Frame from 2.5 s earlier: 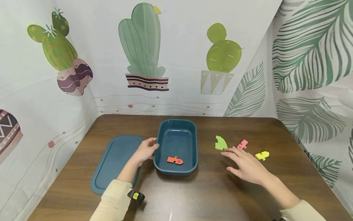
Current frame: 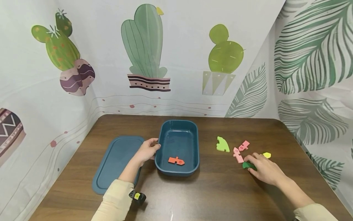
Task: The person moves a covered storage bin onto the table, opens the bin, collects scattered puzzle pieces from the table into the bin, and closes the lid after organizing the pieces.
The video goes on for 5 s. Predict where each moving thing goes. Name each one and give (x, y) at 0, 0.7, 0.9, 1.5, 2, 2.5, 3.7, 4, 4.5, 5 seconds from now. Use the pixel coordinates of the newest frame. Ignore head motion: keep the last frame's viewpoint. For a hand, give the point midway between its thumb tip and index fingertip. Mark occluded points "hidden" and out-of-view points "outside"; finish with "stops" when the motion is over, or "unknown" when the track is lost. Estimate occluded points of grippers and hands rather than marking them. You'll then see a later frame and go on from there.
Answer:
dark green puzzle piece: (251, 166) (250, 166) (250, 166) (249, 163) (246, 159) (243, 154) (223, 143) (217, 140) (212, 137) (203, 135)
right hand: (249, 167) (249, 168) (249, 168) (248, 165) (246, 161) (242, 156) (222, 144) (218, 142) (212, 138) (204, 137)

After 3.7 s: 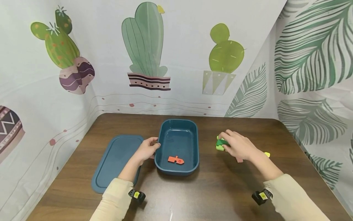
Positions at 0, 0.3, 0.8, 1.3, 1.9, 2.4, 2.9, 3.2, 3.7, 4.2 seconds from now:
dark green puzzle piece: (223, 142) (218, 139) (212, 136) (204, 135) (196, 136) (188, 140) (183, 142) (181, 144) (178, 147) (176, 149)
right hand: (222, 144) (217, 141) (212, 138) (204, 136) (195, 137) (188, 141) (183, 144) (182, 146) (180, 149) (177, 150)

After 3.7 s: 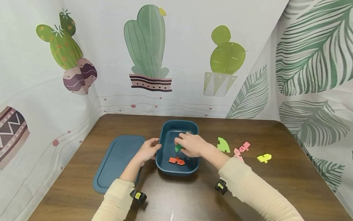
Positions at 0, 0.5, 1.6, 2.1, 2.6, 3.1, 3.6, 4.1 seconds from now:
right hand: (181, 149) (178, 151) (176, 149) (178, 145) (185, 141) (195, 139) (205, 138) (209, 139)

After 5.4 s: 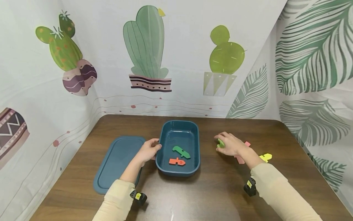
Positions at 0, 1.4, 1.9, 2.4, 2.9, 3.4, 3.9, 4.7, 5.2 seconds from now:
light green puzzle piece: (221, 144) (221, 146) (221, 146) (220, 146) (220, 144) (218, 142) (216, 138) (210, 133) (204, 131)
right hand: (218, 144) (221, 148) (221, 148) (221, 148) (220, 146) (218, 144) (217, 140) (210, 135) (205, 132)

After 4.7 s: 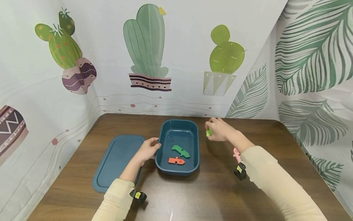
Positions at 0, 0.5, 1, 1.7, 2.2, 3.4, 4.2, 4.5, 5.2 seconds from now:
light green puzzle piece: (210, 133) (204, 130) (198, 130) (192, 132) (190, 133) (185, 139) (185, 141) (186, 141) (183, 142)
right hand: (210, 134) (205, 131) (199, 131) (192, 134) (190, 136) (185, 141) (185, 143) (185, 143) (181, 138)

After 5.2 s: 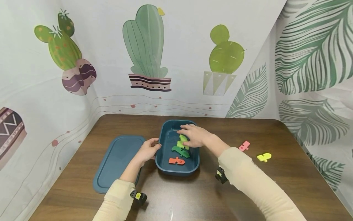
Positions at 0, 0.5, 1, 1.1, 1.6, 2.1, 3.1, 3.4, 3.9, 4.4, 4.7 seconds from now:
right hand: (181, 138) (184, 136) (191, 137) (192, 138) (203, 138) (212, 139) (228, 145) (232, 149) (236, 152) stops

